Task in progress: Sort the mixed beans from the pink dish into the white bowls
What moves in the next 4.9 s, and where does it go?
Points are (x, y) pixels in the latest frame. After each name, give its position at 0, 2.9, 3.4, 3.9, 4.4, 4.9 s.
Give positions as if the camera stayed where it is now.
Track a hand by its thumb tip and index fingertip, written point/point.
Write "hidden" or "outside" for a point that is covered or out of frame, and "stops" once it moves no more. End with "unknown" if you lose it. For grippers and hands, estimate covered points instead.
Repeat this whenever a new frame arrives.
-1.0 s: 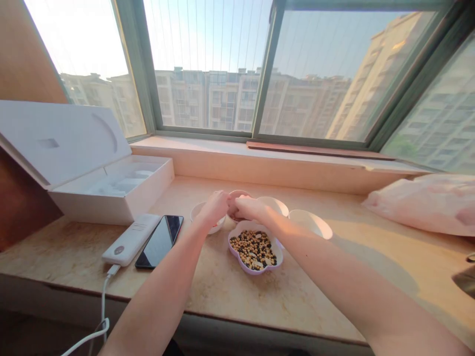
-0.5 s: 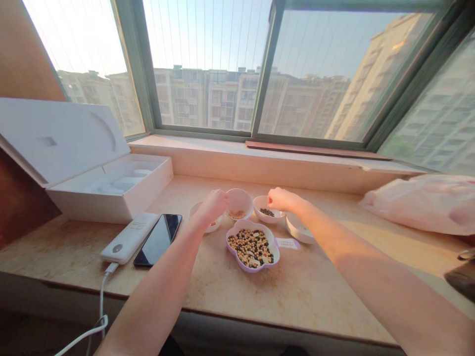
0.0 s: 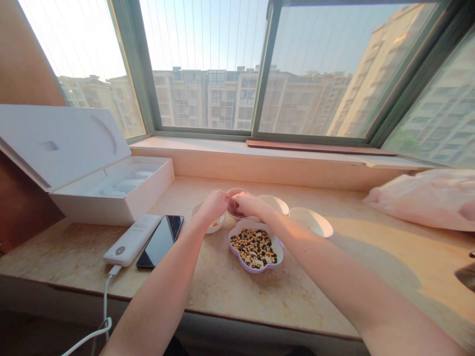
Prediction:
white bowl with yellow beans: (236, 199) (236, 199) (236, 199) (244, 204) (246, 206) (250, 208)
left hand: (225, 203)/(231, 207) (221, 206)/(221, 210) (223, 200)/(223, 199) (223, 199)/(223, 195) (225, 200)/(227, 196) unknown
right hand: (239, 211)/(236, 216) (218, 215)/(223, 217) (279, 208)/(276, 206) (290, 207)/(290, 200) (290, 205)/(286, 206) (274, 217)/(270, 218)

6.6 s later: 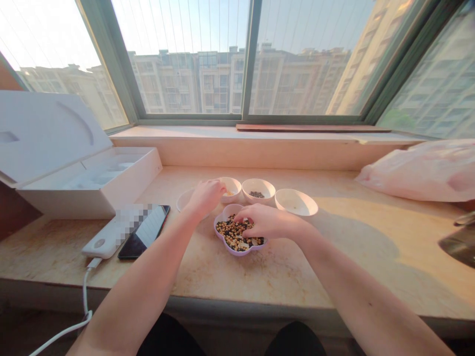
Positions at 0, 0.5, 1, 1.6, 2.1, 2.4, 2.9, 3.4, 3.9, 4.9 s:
left hand: (224, 190)/(223, 197) (222, 193)/(222, 200) (223, 192)/(223, 201) (230, 197)/(231, 204) (235, 225)/(240, 233) (237, 227)/(238, 235) (237, 224)/(243, 232) (239, 220)/(245, 227) (244, 197)/(249, 199) (242, 226)/(245, 236)

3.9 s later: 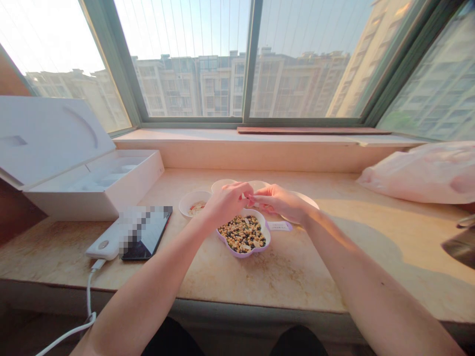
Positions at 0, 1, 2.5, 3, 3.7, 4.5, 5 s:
left hand: (246, 199)/(251, 202) (244, 228)/(247, 238) (224, 191)/(228, 193) (236, 194)/(243, 193) (241, 193)/(243, 197) (229, 194)/(232, 193) (230, 193)/(233, 191)
right hand: (247, 198)/(249, 209) (266, 195)/(265, 202) (256, 230)/(252, 235) (244, 203)/(246, 209) (242, 194)/(248, 208) (257, 223)/(254, 231) (254, 224)/(252, 233)

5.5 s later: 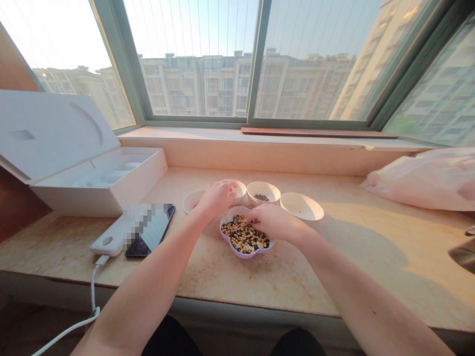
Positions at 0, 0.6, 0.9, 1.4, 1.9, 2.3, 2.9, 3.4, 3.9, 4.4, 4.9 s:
black bean: hidden (249, 213) (267, 191) hidden hidden hidden hidden hidden hidden hidden hidden
left hand: (234, 193)/(238, 191) (232, 192)/(236, 189) (236, 203)/(239, 210) (231, 234)/(239, 240) (241, 239)/(240, 247) (237, 218)/(235, 222) (208, 209)/(205, 211) (208, 208)/(206, 209) (209, 207)/(206, 209) (209, 206)/(206, 208) (218, 199)/(217, 203)
right hand: (257, 224)/(250, 231) (251, 216)/(251, 222) (270, 193)/(265, 195) (265, 195)/(262, 193) (262, 197)/(260, 197) (263, 196)/(259, 198) (246, 226)/(239, 231) unknown

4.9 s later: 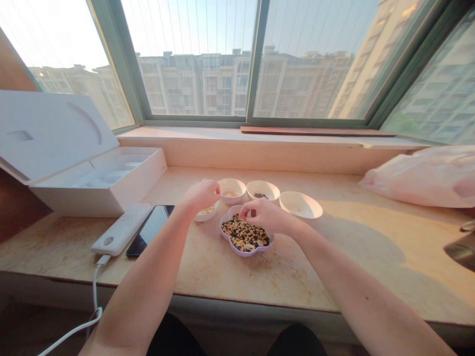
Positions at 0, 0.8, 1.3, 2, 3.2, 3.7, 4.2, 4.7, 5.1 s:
black bean: hidden hidden hidden hidden hidden hidden hidden (242, 227) (244, 214)
left hand: (218, 198)/(217, 202) (243, 196)/(241, 201) (226, 190)/(226, 196) (233, 196)/(235, 203) (236, 227)/(235, 233) (227, 193)/(226, 198) (225, 192)/(225, 196) (227, 193)/(227, 199) (232, 193)/(233, 200)
right hand: (247, 220)/(242, 222) (245, 202)/(244, 198) (238, 233)/(233, 240) (256, 194)/(256, 200) (263, 194)/(261, 194) (249, 218)/(245, 222) (247, 231)/(238, 239) (248, 228)/(242, 234) (248, 214)/(242, 214)

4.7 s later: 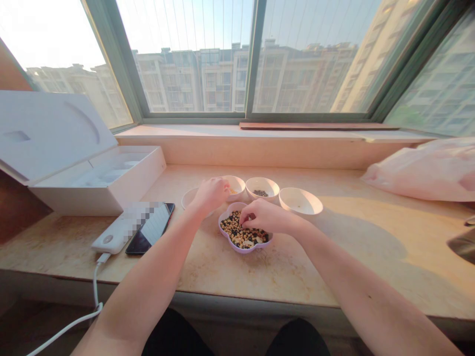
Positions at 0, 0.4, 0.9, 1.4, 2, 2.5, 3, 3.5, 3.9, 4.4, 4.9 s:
black bean: (241, 223) (243, 211) (262, 187) hidden hidden hidden hidden hidden hidden hidden hidden
yellow bean: hidden hidden hidden hidden hidden (249, 226) (231, 189) hidden hidden hidden hidden
left hand: (225, 190)/(226, 196) (231, 190)/(232, 197) (239, 210)/(245, 215) (243, 226)/(250, 233) (244, 225)/(248, 233) (245, 228)/(247, 235) (231, 188)/(231, 194) (224, 185)/(226, 187) (227, 188)/(228, 190) (226, 188)/(228, 192) (234, 209)/(239, 217)
right hand: (247, 224)/(241, 231) (247, 211)/(241, 211) (263, 189)/(260, 190) (265, 188)/(262, 188) (262, 190)/(260, 189) (262, 189)/(260, 189) (256, 198)/(256, 200) (253, 223)/(246, 229) (249, 227)/(250, 239) (244, 214)/(245, 219) (265, 190)/(259, 190)

